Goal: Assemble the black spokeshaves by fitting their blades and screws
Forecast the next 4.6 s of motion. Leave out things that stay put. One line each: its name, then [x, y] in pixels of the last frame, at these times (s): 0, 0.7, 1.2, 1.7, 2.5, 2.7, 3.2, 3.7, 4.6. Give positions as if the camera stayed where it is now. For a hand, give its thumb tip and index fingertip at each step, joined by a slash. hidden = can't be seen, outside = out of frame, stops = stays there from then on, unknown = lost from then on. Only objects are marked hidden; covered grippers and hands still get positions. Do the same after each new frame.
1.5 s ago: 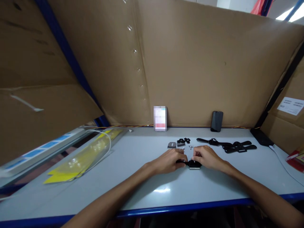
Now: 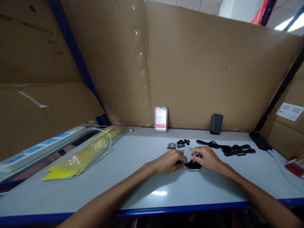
left hand: [182, 166]/[184, 169] [182, 165]/[184, 169] [183, 166]/[185, 169] [183, 165]/[185, 169] [183, 166]/[189, 162] [183, 166]/[191, 161] [183, 166]/[191, 161] [183, 166]/[190, 162] [183, 166]/[188, 164]
right hand: [192, 157]/[192, 158] [192, 159]/[195, 166] [194, 158]/[198, 166] [193, 160]/[196, 167] [205, 165]/[200, 166] [205, 166]/[201, 166] [206, 165]/[201, 166] [203, 162]/[194, 161] [195, 162]/[195, 163]

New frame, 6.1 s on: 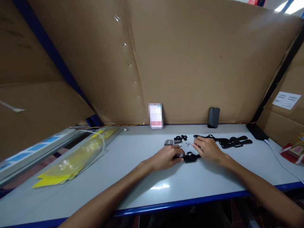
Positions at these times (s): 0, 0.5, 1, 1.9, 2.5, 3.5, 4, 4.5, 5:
black spokeshave: [190, 158] [190, 158] [188, 160] [213, 150] [211, 148] stops
black spokeshave: [233, 140] [233, 140] [233, 140] [233, 140] [233, 140] [233, 140] [232, 142] [246, 143] [244, 143]
black spokeshave: [237, 144] [237, 144] [237, 144] [237, 144] [237, 144] [237, 144] [235, 145] [249, 145] [248, 144]
left hand: [182, 158]/[185, 156] [174, 145]/[179, 142] [175, 149]/[181, 150] [174, 148]/[177, 150] [174, 149]/[178, 152] [175, 147]/[179, 140] stops
right hand: [193, 145]/[195, 148] [191, 153]/[189, 152] [188, 157]/[188, 158] [213, 142]/[209, 146] [198, 149]/[195, 150] [232, 130]/[229, 129] [236, 149]/[228, 141] [239, 143]/[240, 141] [238, 140]/[237, 139]

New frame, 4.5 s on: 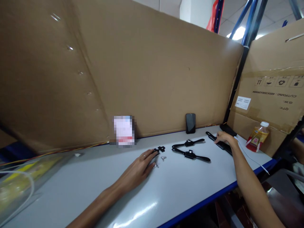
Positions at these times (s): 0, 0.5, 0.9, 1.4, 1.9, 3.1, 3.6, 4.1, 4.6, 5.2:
black spokeshave: [220, 142] [219, 142] [212, 136] [170, 176] [164, 177] [164, 177] [161, 179] [154, 181] [159, 178] [159, 178]
black spokeshave: [223, 143] [221, 143] [216, 137] [185, 174] [178, 174] [178, 175] [177, 179] [163, 185] [164, 191] [164, 191]
small silver screw: [163, 158] [163, 158] [163, 158] [163, 158] [163, 158] [163, 158] [163, 158] [163, 158] [167, 158] [171, 159]
left hand: [154, 162]/[158, 152] [153, 161]/[157, 152] [147, 155]/[151, 147] [145, 152]/[151, 145] [146, 153]/[151, 145] [146, 154]/[152, 146] [146, 153]/[151, 145] [146, 152]/[150, 143] [147, 153]/[153, 145] [157, 168]/[161, 169]
right hand: [216, 143]/[217, 141] [215, 141]/[214, 139] [206, 135]/[204, 133] [174, 175]/[176, 175] [162, 181]/[167, 173] [163, 179]/[165, 173] [161, 187]/[165, 182] [143, 199]/[148, 190] [169, 157]/[163, 159] [176, 159]/[170, 162]

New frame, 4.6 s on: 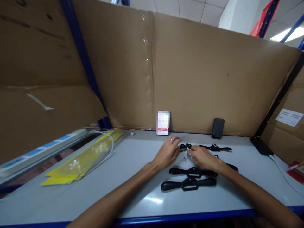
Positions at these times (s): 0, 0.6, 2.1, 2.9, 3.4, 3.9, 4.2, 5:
small black cap iron: [189, 146] [189, 146] [189, 146] [189, 146] [191, 154] [190, 156] [189, 164] hidden
left hand: [178, 146]/[184, 141] [185, 162]/[188, 164] [179, 158]/[186, 157] [179, 154]/[184, 155] [181, 161]/[185, 161] [180, 158]/[181, 160] [178, 150]/[178, 152] [177, 152]/[178, 154]
right hand: [194, 156]/[189, 156] [201, 159]/[195, 160] [201, 177]/[201, 173] [192, 156]/[189, 152] [192, 157]/[194, 155] [194, 156]/[194, 158] [192, 163]/[193, 165] [206, 141]/[205, 144]

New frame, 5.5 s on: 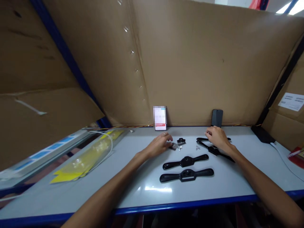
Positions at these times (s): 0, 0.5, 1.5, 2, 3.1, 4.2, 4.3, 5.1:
flat steel blade: [173, 146] [174, 147] [186, 151] [187, 151] [188, 157] hidden hidden hidden
left hand: [171, 144]/[173, 142] [170, 149]/[174, 143] [183, 153]/[185, 147] [174, 168]/[175, 160] [172, 162]/[174, 162] unknown
right hand: [207, 133]/[206, 135] [204, 136]/[203, 139] [187, 151]/[189, 154] [190, 149]/[192, 152] [191, 155]/[190, 157] [189, 155]/[189, 156] stops

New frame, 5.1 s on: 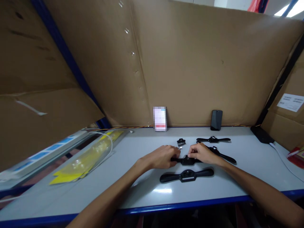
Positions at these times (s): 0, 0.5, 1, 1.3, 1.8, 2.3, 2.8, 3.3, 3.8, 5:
small silver screw: [180, 148] [180, 148] [180, 148] [180, 148] [180, 148] [180, 148] [180, 151] [180, 151] [185, 148] [185, 156]
left hand: [172, 162]/[173, 162] [172, 163]/[173, 162] [175, 160]/[174, 160] [172, 148]/[177, 145] [176, 150]/[178, 150] [179, 149]/[182, 149] [177, 150]/[182, 148] [177, 151]/[179, 152] [182, 150]/[185, 150] [179, 160]/[181, 162]
right hand: [188, 156]/[190, 158] [188, 157]/[189, 158] [188, 157]/[189, 158] [187, 153]/[189, 156] [189, 149]/[191, 153] [191, 147]/[191, 151] [192, 147]/[192, 150] [192, 147]/[192, 150] [186, 149]/[188, 149] [188, 156]/[187, 157]

